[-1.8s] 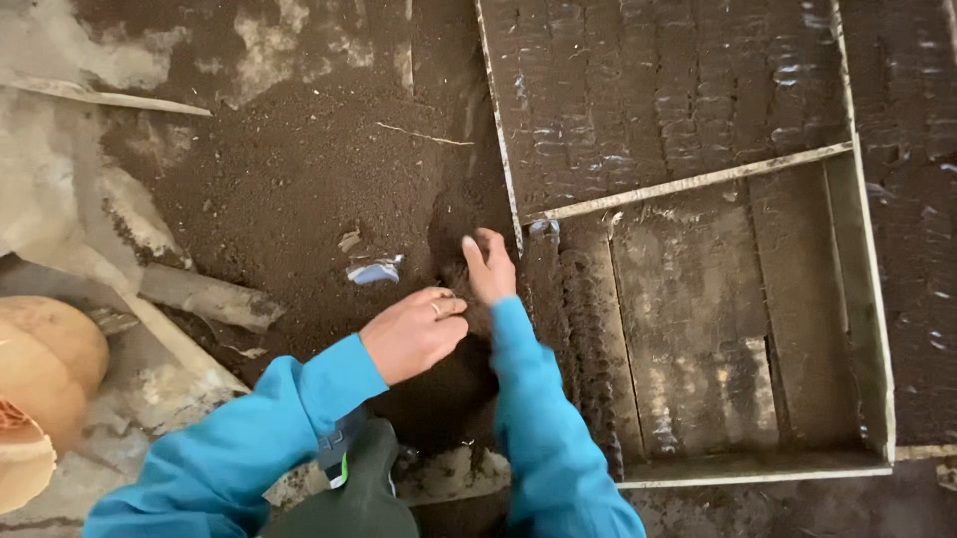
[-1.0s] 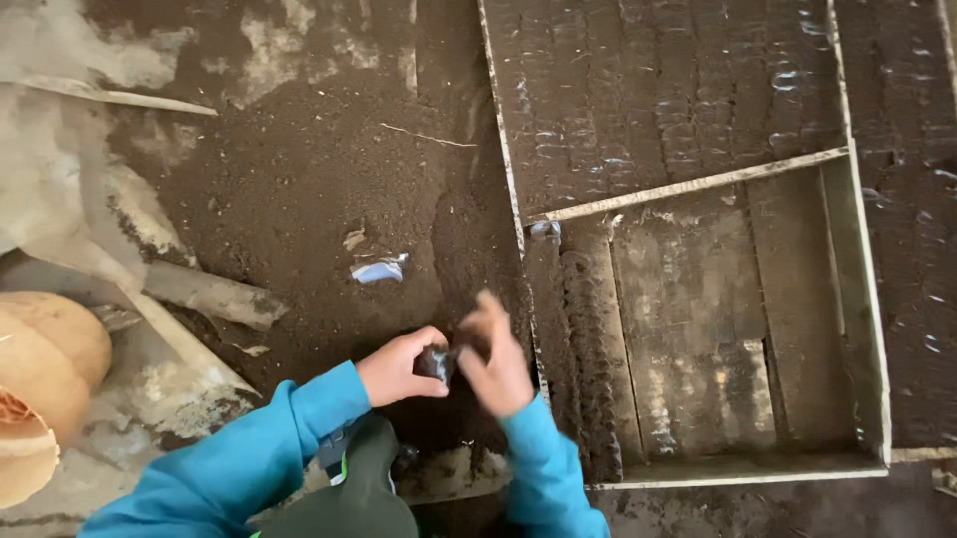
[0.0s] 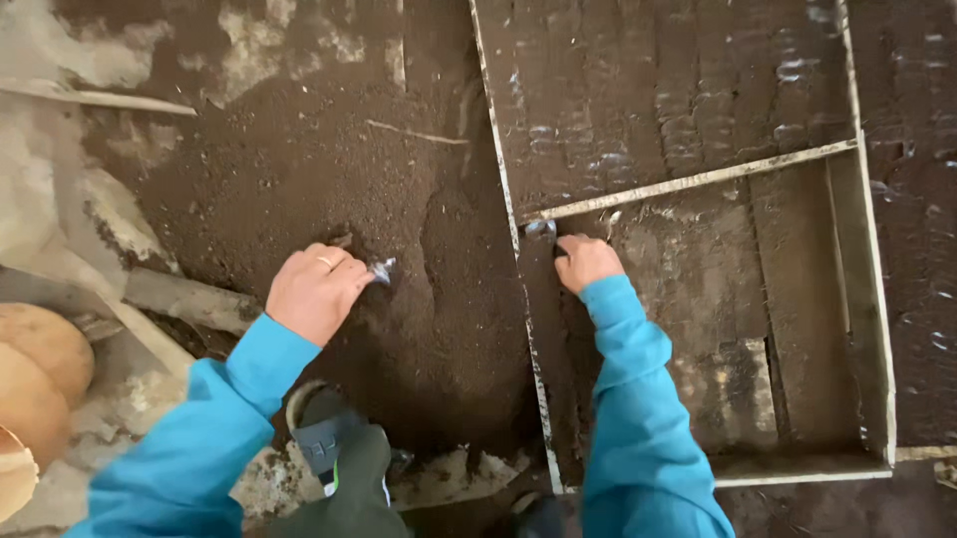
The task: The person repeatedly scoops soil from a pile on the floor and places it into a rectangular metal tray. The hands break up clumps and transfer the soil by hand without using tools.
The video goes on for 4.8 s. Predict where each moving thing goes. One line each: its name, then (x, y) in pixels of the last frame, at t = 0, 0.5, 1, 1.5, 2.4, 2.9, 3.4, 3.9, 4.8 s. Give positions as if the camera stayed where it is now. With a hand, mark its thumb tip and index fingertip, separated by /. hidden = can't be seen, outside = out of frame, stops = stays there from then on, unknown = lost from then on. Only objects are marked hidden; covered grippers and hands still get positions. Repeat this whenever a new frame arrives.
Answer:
small plastic seedling bag: hidden (411, 337) (433, 332) (433, 325) (435, 314) (429, 329) (412, 380) (411, 376) (427, 356)
left hand: (364, 274)/(356, 273) (408, 323)/(416, 318) (441, 324)/(446, 324) (449, 356)/(445, 355) (445, 337)/(439, 336) (430, 335)/(415, 342) (423, 381)/(421, 349) (439, 401)/(441, 356) (427, 369)/(433, 351)
right hand: (565, 256)/(557, 242) (425, 216)/(428, 218) (440, 350)/(484, 276) (473, 249)/(443, 263) (454, 250)/(440, 240) (462, 287)/(457, 279) (456, 345)/(456, 332) (428, 376)/(425, 373) (416, 371)/(420, 365)

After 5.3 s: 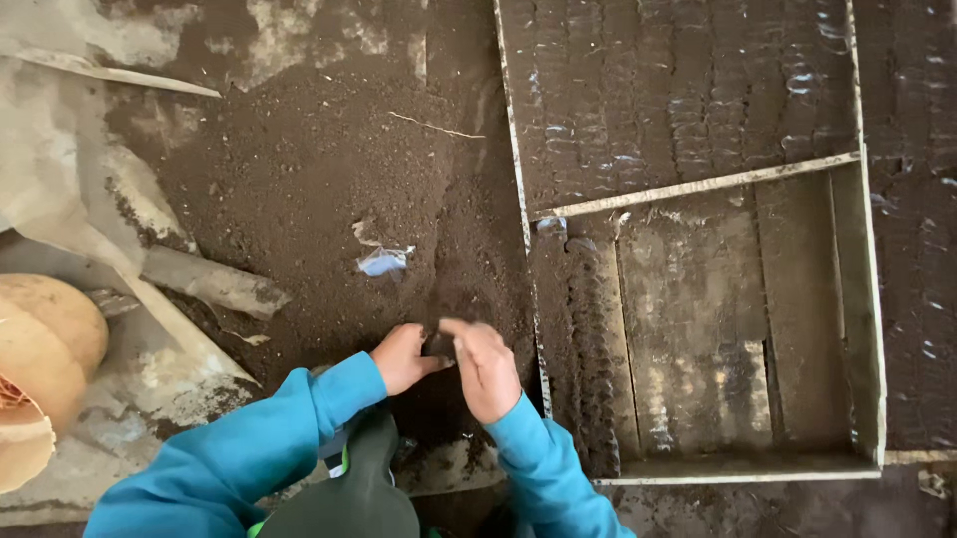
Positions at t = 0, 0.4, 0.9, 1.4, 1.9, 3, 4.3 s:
small plastic seedling bag: (438, 347) (570, 269) (596, 219) hidden hidden hidden hidden
small plastic seedling bag: hidden hidden hidden (408, 303) (432, 343) (483, 341) (457, 356)
left hand: (450, 359)/(452, 353) (395, 280)/(404, 254) (371, 254)/(372, 259) (385, 294)/(399, 285) (424, 333)/(427, 336) (485, 330)/(486, 331) (468, 391)/(465, 373)
right hand: (459, 341)/(441, 324) (585, 283)/(568, 258) (580, 231)/(578, 234) (528, 240)/(532, 205) (484, 308)/(489, 275) (471, 196)/(483, 202) (486, 336)/(507, 294)

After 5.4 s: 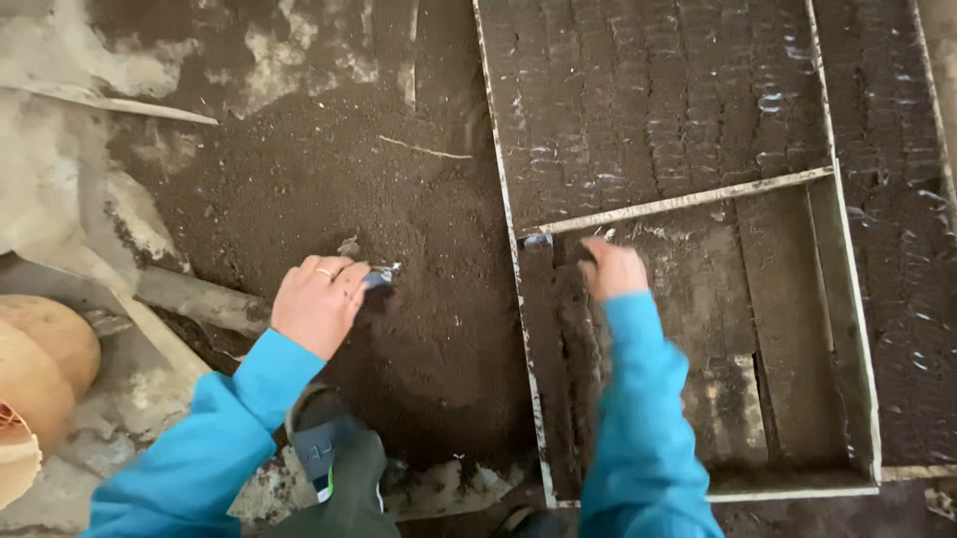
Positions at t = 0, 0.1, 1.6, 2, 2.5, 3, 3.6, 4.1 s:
small plastic seedling bag: hidden hidden hidden hidden hidden (429, 371) (512, 319) (564, 239)
left hand: (375, 298)/(377, 275) (374, 287)/(364, 269) (447, 347)/(443, 349) (459, 347)/(458, 350) (453, 357)/(452, 351) (440, 404)/(436, 352) (427, 338)/(435, 307) (355, 278)/(347, 279)
right hand: (582, 272)/(574, 250) (574, 270)/(562, 253) (489, 251)/(453, 259) (464, 271)/(458, 270) (474, 264)/(477, 272) (460, 349)/(481, 296) (549, 333)/(544, 317) (550, 258)/(556, 243)

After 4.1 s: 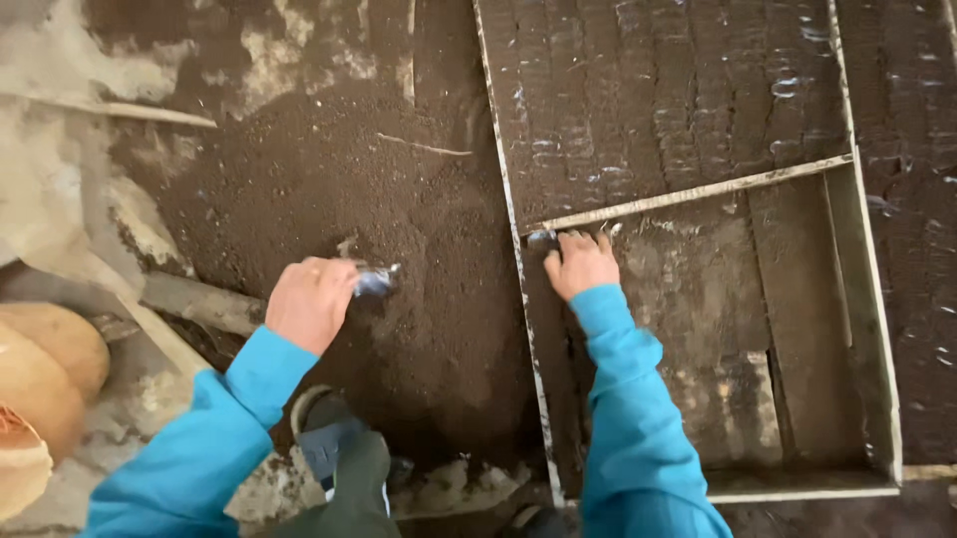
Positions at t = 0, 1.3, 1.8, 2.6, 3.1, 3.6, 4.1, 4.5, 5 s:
small plastic seedling bag: hidden hidden (428, 368) (578, 239) hidden hidden hidden hidden hidden
small plastic seedling bag: hidden hidden hidden hidden hidden hidden (459, 344) (449, 351) (437, 359)
left hand: (351, 279)/(344, 280) (445, 334)/(440, 331) (439, 399)/(436, 358) (376, 273)/(374, 258) (394, 275)/(382, 263) (362, 265)/(369, 269) (458, 329)/(460, 335) (463, 326)/(453, 326) (449, 333)/(442, 330)
right hand: (554, 254)/(560, 238) (478, 271)/(464, 265) (448, 330)/(460, 305) (584, 243)/(576, 231) (577, 231)/(581, 248) (557, 242)/(565, 232) (449, 220)/(449, 228) (460, 261)/(442, 256) (476, 313)/(466, 282)

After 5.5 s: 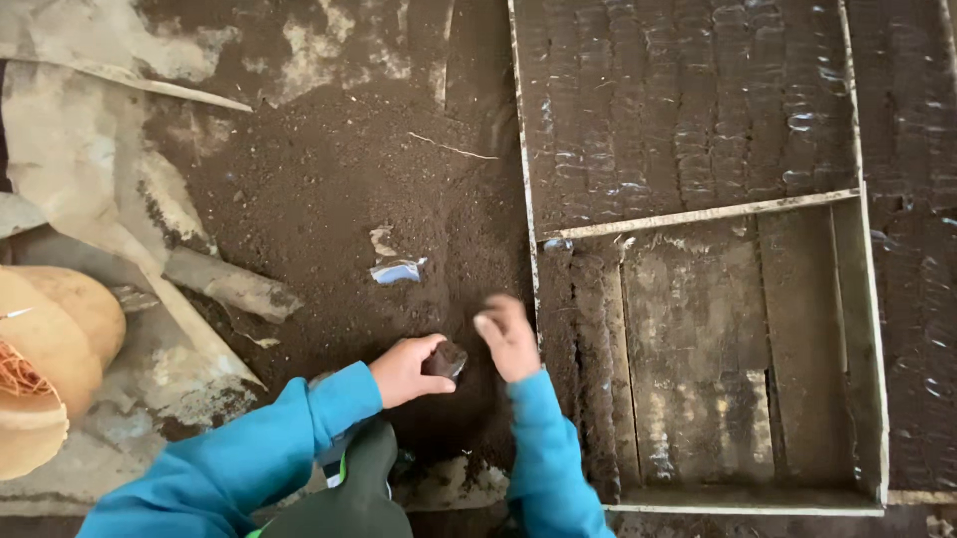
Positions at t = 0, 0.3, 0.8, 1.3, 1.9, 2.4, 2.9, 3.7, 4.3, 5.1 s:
small plastic seedling bag: (446, 360) (456, 357) (584, 252) hidden hidden hidden hidden hidden hidden hidden
small plastic seedling bag: hidden hidden hidden hidden hidden hidden (455, 363) (623, 252) hidden hidden
left hand: (458, 392)/(449, 350) (457, 372)/(467, 332) (408, 273)/(399, 265) (430, 292)/(430, 297) (477, 321)/(466, 322) (466, 329)/(452, 332) (464, 393)/(460, 353) (424, 280)/(419, 258) (418, 266)/(414, 255) (414, 275)/(416, 270)
right hand: (483, 319)/(490, 297) (453, 371)/(462, 329) (591, 258)/(584, 243) (466, 264)/(494, 227) (489, 249)/(477, 243) (502, 247)/(475, 268) (489, 330)/(511, 294) (635, 261)/(634, 241) (599, 242)/(589, 240) (566, 241)/(595, 247)

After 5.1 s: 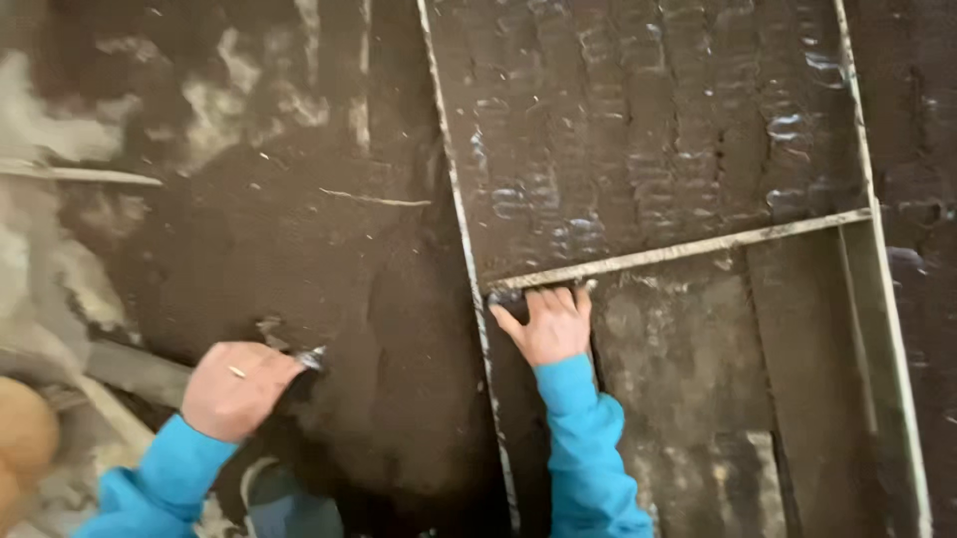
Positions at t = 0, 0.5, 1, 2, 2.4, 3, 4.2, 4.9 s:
small plastic seedling bag: hidden (294, 411) (320, 428) (370, 460) (372, 466) (568, 305) hidden hidden
left hand: (299, 375)/(306, 366) (279, 417)/(279, 421) (405, 442)/(403, 438) (378, 458)/(378, 450) (382, 494)/(362, 469) (289, 397)/(279, 376) (297, 369)/(293, 355) (278, 366)/(278, 364)
right hand: (493, 307)/(530, 310) (391, 272)/(417, 228) (425, 331)/(409, 344) (386, 470)/(384, 404) (385, 437)/(387, 415) (567, 317)/(581, 297) (537, 315)/(538, 292) (498, 314)/(530, 306)

